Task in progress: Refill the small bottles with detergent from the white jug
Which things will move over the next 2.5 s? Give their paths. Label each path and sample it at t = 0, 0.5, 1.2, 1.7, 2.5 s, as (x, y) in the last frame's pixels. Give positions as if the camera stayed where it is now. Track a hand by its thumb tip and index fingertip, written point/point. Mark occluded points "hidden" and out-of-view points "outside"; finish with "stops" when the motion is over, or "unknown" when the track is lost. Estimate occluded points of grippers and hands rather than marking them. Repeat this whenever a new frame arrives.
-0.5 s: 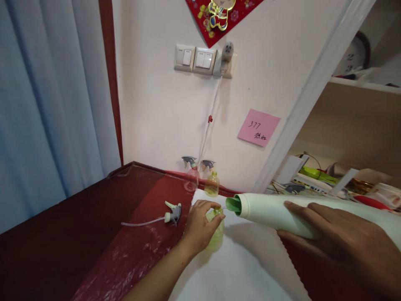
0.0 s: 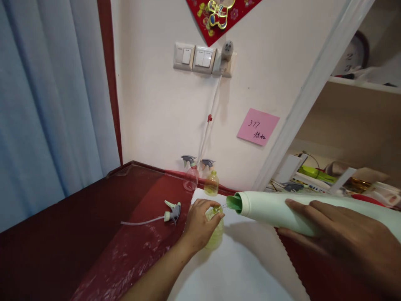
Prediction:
white detergent jug with green spout: (324, 219) (325, 220) (321, 221) (318, 227) (260, 209)
left hand: (220, 214)/(221, 208) (220, 213)/(220, 208) (221, 214)/(221, 208) (220, 213)/(220, 208) (216, 206)/(208, 193)
right hand: (298, 227)/(295, 209) (297, 228)/(294, 209) (291, 232)/(289, 209) (280, 230)/(283, 211) (276, 191)/(277, 191)

